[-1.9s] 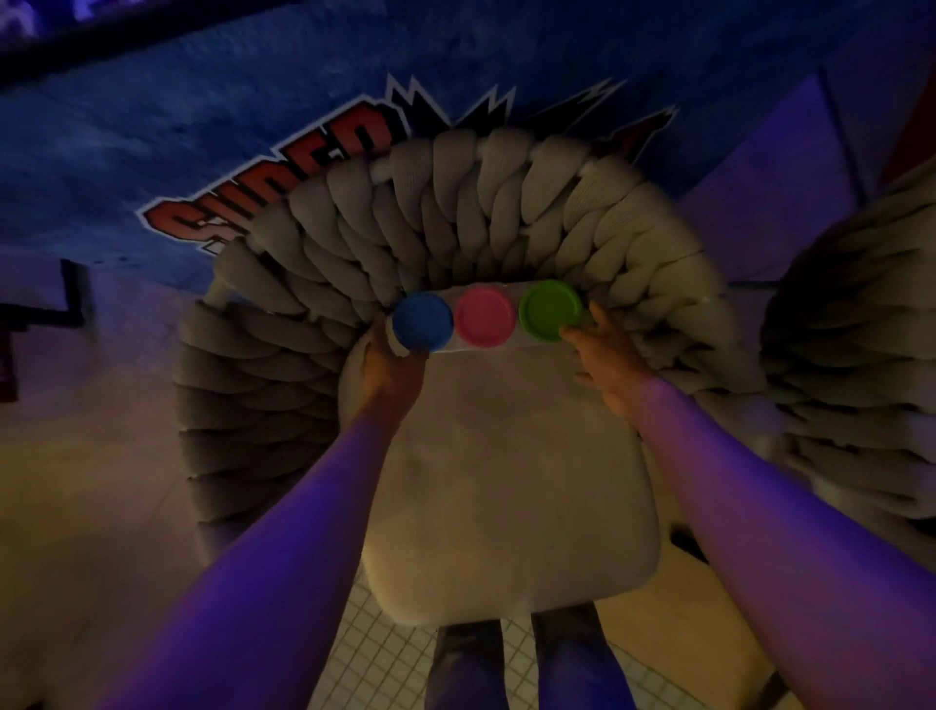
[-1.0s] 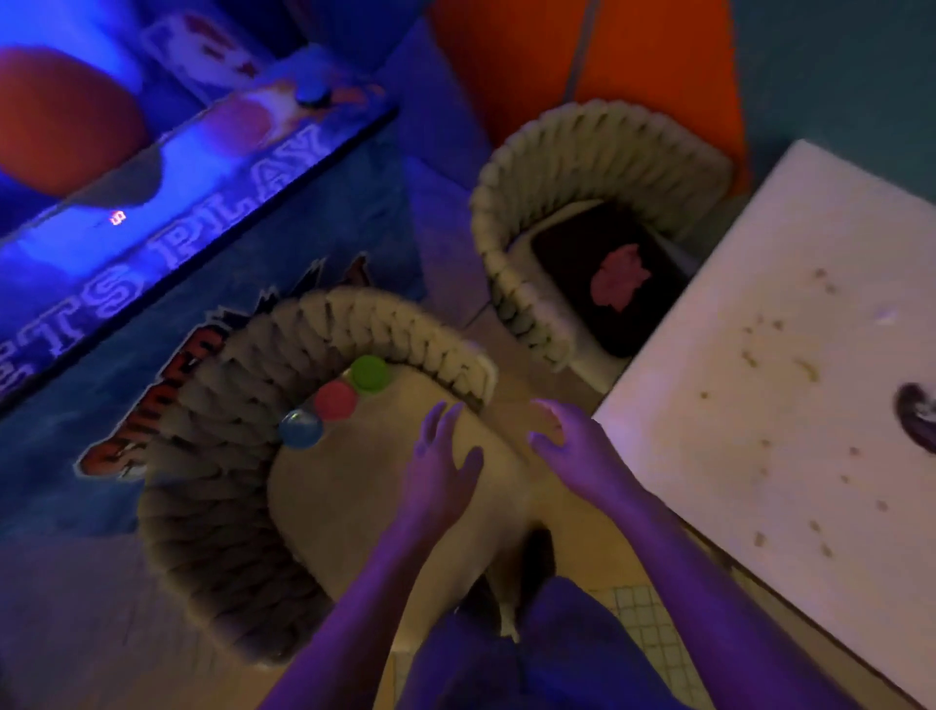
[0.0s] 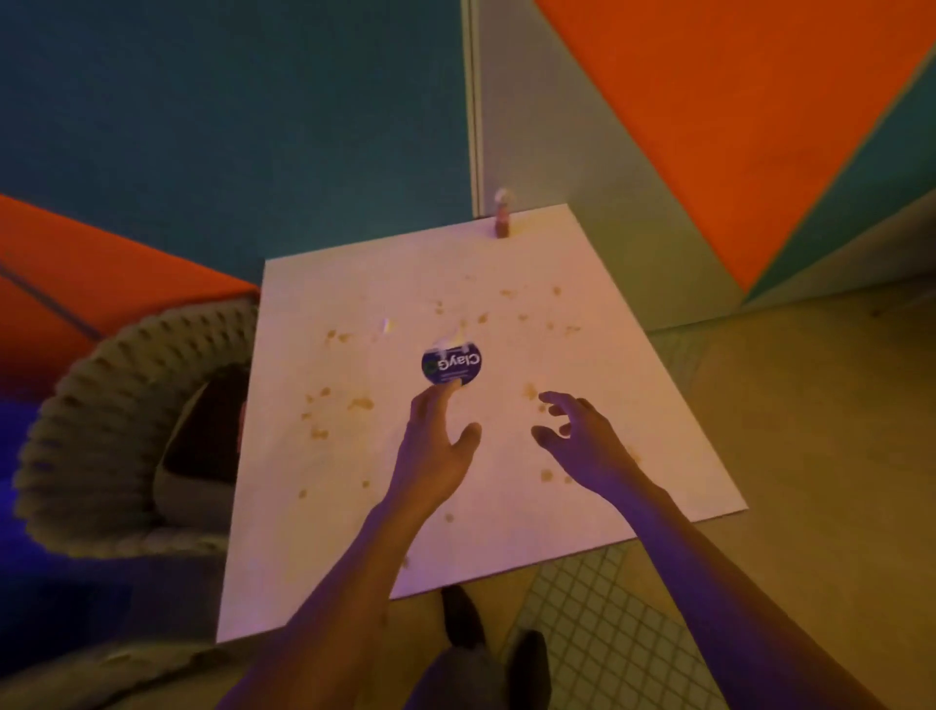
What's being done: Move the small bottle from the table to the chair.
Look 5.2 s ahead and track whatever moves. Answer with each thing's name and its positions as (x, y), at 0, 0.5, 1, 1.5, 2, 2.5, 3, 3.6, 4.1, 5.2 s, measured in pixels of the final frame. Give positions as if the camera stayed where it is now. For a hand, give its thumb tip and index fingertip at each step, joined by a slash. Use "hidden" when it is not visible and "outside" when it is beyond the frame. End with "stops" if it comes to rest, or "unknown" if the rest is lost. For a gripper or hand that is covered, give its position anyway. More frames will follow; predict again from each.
small spray bottle: (502, 215) (502, 215) (502, 215) (502, 215) (512, 214) (499, 219) (461, 283) (356, 434) (129, 666) outside
left hand: (474, 423)/(452, 378) (507, 264)/(493, 232) (502, 204)/(487, 180) (514, 193)/(499, 176) (515, 198)/(508, 192) (501, 205)/(493, 196) (457, 272)/(457, 257) (349, 434)/(349, 407) (109, 683)/(105, 650) outside
right hand: (536, 427)/(541, 395) (542, 284)/(550, 265) (525, 220)/(536, 209) (507, 220)/(524, 208) (512, 213)/(513, 214) (499, 223)/(497, 219) (467, 292)/(461, 295) (373, 448)/(364, 452) (150, 692)/(144, 685) outside

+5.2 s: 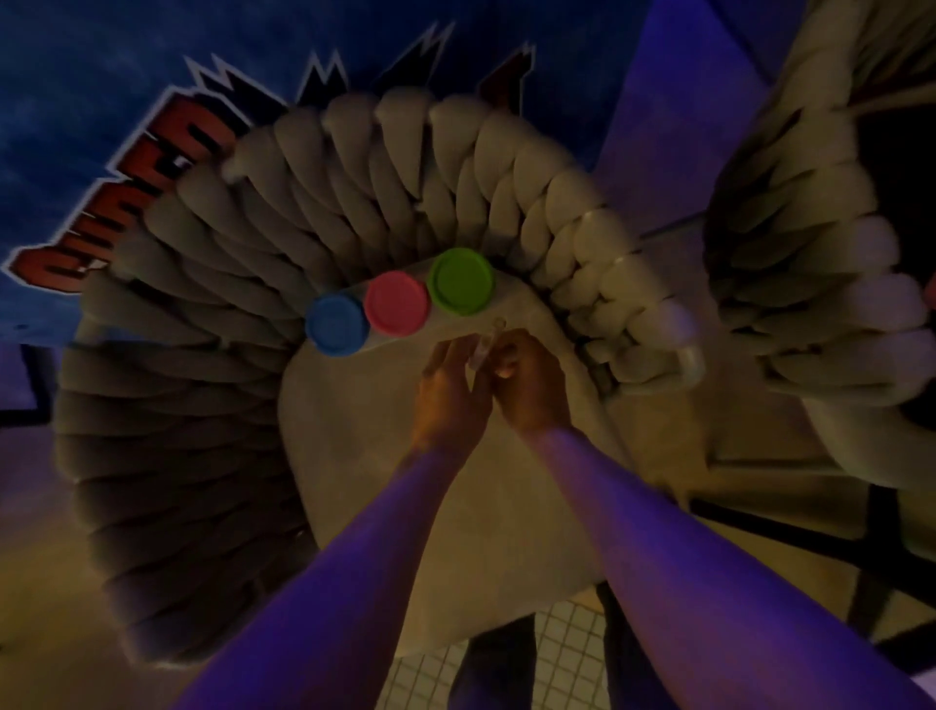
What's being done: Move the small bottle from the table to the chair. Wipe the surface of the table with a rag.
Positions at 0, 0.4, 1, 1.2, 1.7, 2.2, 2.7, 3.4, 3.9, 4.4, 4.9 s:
small spray bottle: (484, 356) (493, 369) (488, 376) stops
pink rag: outside outside outside outside outside outside outside (915, 303) (920, 268) outside outside
left hand: (487, 359)/(484, 341) (490, 390)/(480, 350) (519, 429)/(498, 359) (650, 460)/(651, 376) outside outside outside outside outside outside unknown
right hand: (487, 370)/(491, 358) (493, 399)/(502, 365) (590, 468)/(608, 409) (734, 481)/(759, 414) outside outside outside outside outside outside unknown

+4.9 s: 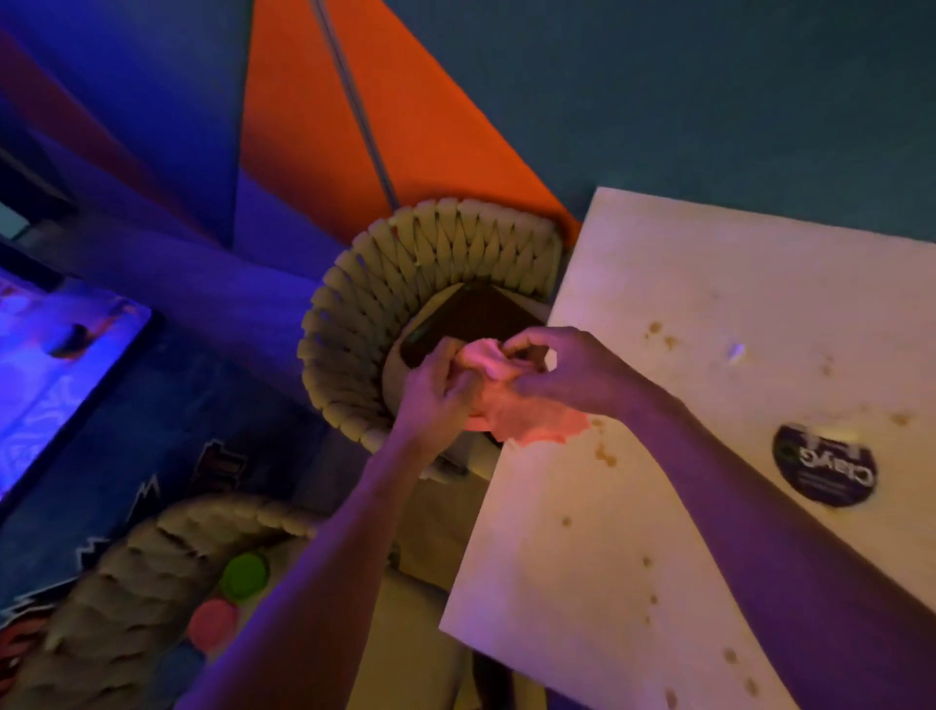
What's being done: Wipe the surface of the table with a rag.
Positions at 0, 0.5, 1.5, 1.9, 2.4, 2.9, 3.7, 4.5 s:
pink rag: (515, 398) (567, 542) (538, 533) (548, 440) (595, 327) (664, 284) (669, 282) (698, 384)
left hand: (473, 373)/(474, 368) (535, 516)/(546, 503) (603, 552)/(563, 508) (614, 445)/(581, 414) (659, 312)/(632, 285) (714, 252)/(693, 243) (731, 254)/(716, 233) (768, 373)/(771, 346)
right hand: (517, 385)/(499, 354) (586, 548)/(585, 529) (734, 512)/(754, 484) (778, 455)/(797, 427) (798, 370)/(817, 342) (801, 364)/(817, 338) (799, 357)/(815, 338) (826, 349)/(835, 332)

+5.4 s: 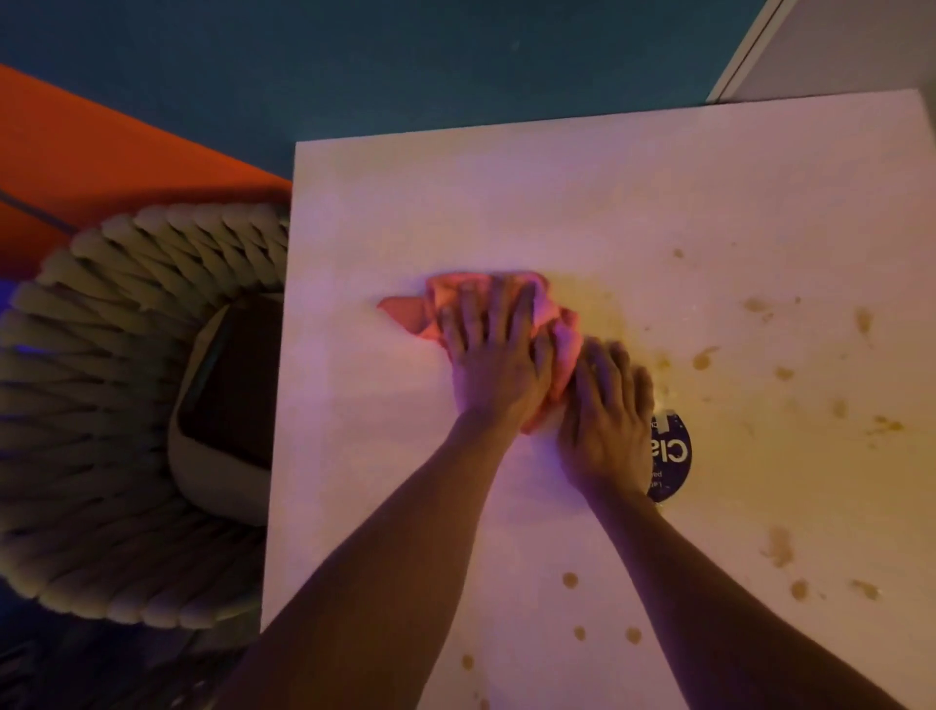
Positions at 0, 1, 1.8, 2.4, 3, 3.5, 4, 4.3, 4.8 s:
pink rag: (493, 337) (356, 607) (391, 637) (435, 573) (503, 566) (526, 573) (559, 544) (523, 614) (430, 670)
left hand: (537, 336)/(523, 293) (391, 607)/(377, 548) (420, 648)/(422, 583) (470, 573)/(441, 520) (540, 568)/(519, 516) (571, 579)/(566, 526) (604, 549)/(597, 494) (555, 624)/(569, 567) (474, 670)/(459, 603)
right hand: (578, 397)/(585, 351) (595, 459)/(591, 405) (653, 509)/(634, 456) (697, 674)/(683, 613) (687, 667)/(682, 603) (697, 673)/(695, 608) (689, 663)/(691, 600) (707, 671)/(711, 602) outside/(701, 655)

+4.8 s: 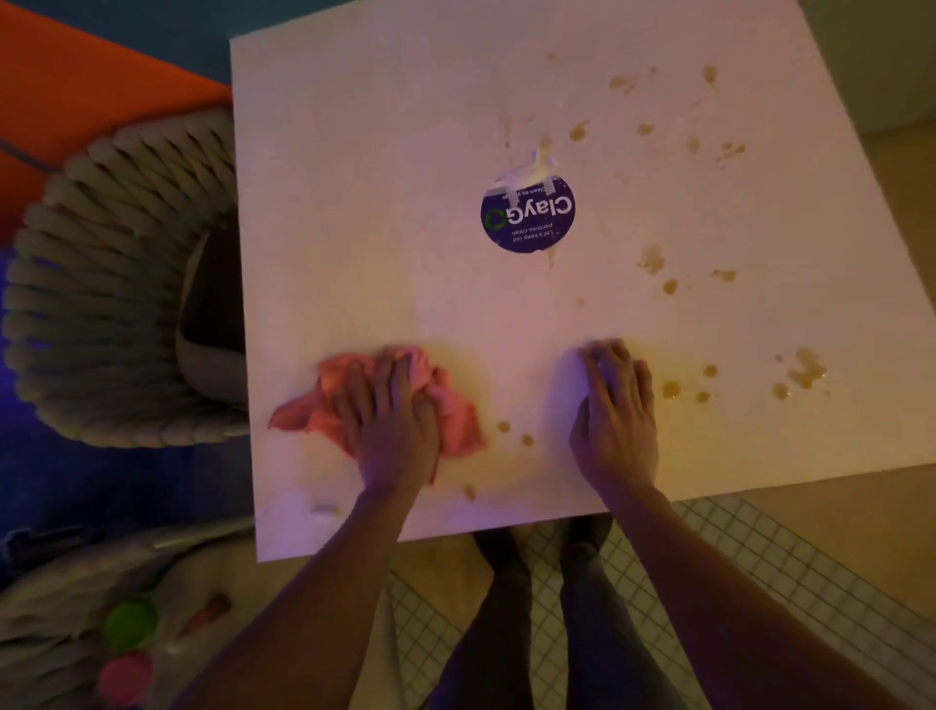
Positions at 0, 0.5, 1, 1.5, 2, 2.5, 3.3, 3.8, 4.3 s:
pink rag: (386, 407) (432, 472) (430, 372) (465, 295) (469, 245) (505, 323) (547, 281) (616, 249) (624, 207)
left hand: (421, 402)/(406, 361) (460, 490)/(474, 443) (461, 372)/(460, 331) (486, 296)/(501, 259) (491, 238)/(505, 204) (540, 333)/(543, 287) (579, 286)/(586, 249) (652, 250)/(654, 209) (657, 199)/(636, 163)
right hand: (598, 405)/(594, 350) (603, 430)/(596, 377) (602, 427)/(598, 372) (596, 429)/(597, 374) (596, 429)/(596, 374) (638, 413)/(609, 360) (776, 224)/(778, 185) (772, 220)/(777, 183) (762, 221)/(772, 185)

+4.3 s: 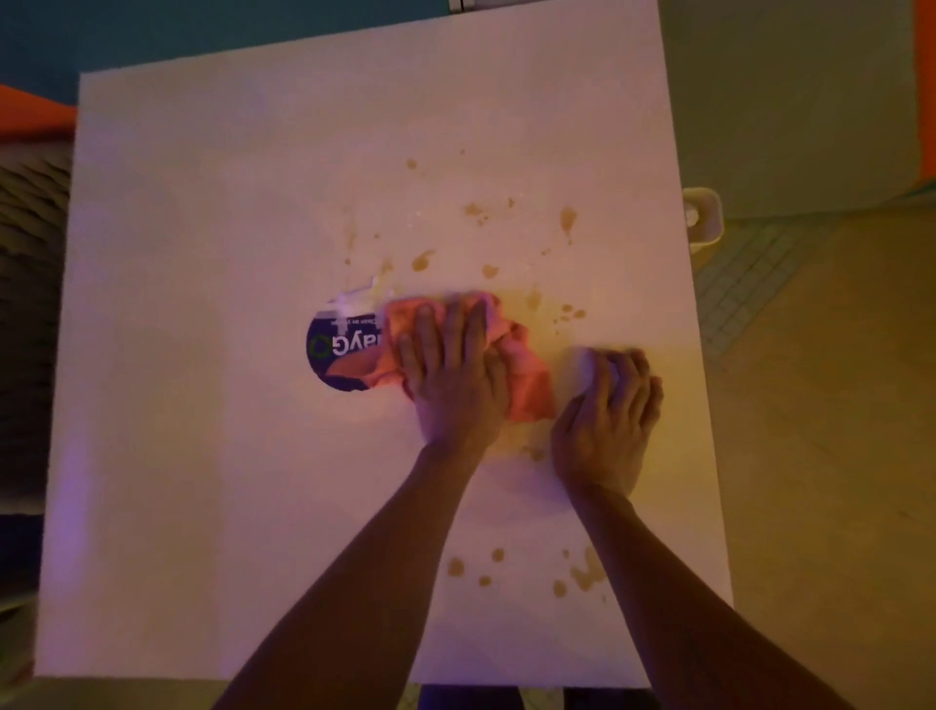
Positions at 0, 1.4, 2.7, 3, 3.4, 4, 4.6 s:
pink rag: (450, 356) (488, 510) (556, 565) (615, 581) (584, 491) (554, 490) (544, 433)
left hand: (484, 354)/(473, 307) (523, 517)/(526, 467) (428, 515)/(411, 469) (430, 515)/(414, 471) (436, 514)/(415, 469) (431, 521)/(416, 477) (424, 522)/(413, 478)
right hand: (585, 398)/(604, 358) (662, 519)/(647, 457) (524, 563)/(541, 508) (594, 578)/(614, 527) (569, 484)/(604, 439) (539, 489)/(579, 442) (531, 462)/(547, 412)

